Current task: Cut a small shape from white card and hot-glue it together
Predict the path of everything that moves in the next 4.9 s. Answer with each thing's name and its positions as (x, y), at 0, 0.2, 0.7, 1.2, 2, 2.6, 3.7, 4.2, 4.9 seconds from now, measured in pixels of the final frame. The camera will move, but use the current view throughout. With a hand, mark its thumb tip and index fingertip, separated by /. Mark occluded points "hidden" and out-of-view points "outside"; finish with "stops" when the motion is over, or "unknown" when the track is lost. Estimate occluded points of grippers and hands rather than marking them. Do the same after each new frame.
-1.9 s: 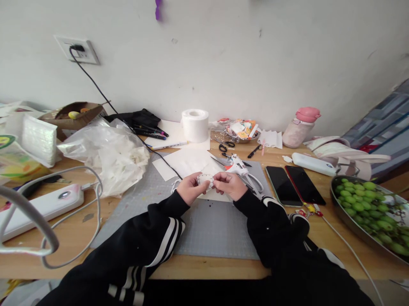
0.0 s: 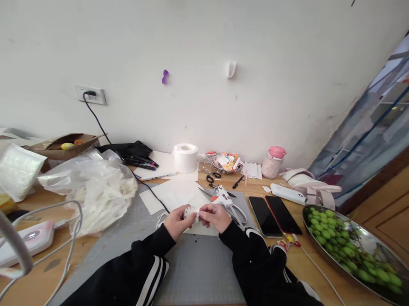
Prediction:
right hand: (197, 212)/(199, 215) (203, 212)/(202, 220) (254, 212)/(267, 203) (253, 208)/(268, 201) (266, 202)/(260, 204) (267, 205)/(263, 205) (282, 221)/(276, 231) (282, 215)/(273, 216) (274, 210)/(267, 211)

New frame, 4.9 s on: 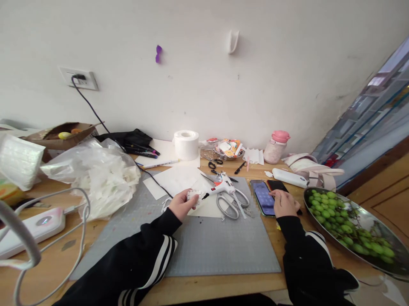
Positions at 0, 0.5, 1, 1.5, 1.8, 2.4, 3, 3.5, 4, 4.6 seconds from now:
right hand: (276, 193)/(269, 194) (278, 196)/(270, 199) (279, 200)/(271, 205) (283, 200)/(274, 204) (282, 200)/(276, 203) (284, 198)/(277, 200) (283, 198)/(277, 200) (284, 198)/(277, 200) (283, 197)/(275, 197) (280, 197)/(274, 197)

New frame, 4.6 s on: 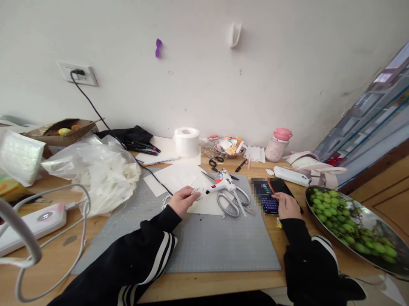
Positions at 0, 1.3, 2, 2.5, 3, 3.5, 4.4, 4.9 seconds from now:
right hand: (281, 195)/(274, 195) (282, 196)/(274, 195) (282, 195)/(274, 195) (282, 195)/(273, 195) (279, 195)/(271, 195) (276, 196)/(270, 201) (272, 196)/(264, 197) (279, 198)/(271, 199)

